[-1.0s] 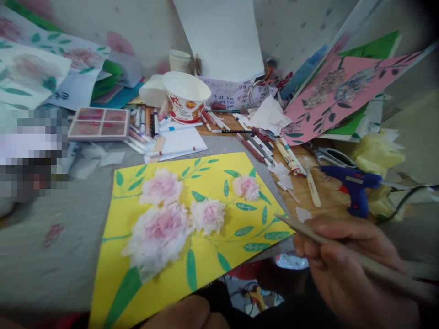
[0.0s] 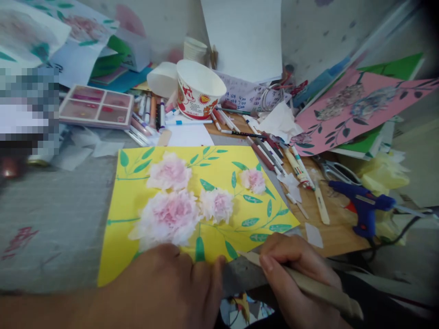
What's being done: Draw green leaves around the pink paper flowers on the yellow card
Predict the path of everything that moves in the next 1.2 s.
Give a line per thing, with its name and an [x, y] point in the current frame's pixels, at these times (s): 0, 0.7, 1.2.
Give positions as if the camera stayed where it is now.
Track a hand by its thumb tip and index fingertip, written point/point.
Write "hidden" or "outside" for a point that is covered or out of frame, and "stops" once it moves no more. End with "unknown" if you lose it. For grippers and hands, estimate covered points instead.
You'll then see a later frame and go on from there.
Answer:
beige marker pen: [302, 282] [293, 275] [289, 274]
left hand: [202, 283]/[216, 272] [202, 277]/[209, 288] [198, 279]/[218, 275]

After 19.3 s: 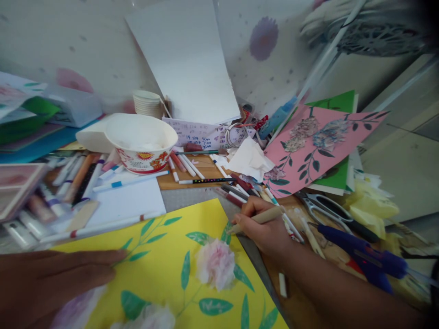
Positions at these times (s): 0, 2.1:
right hand: [234, 215]/[247, 226] [398, 225]/[349, 191]

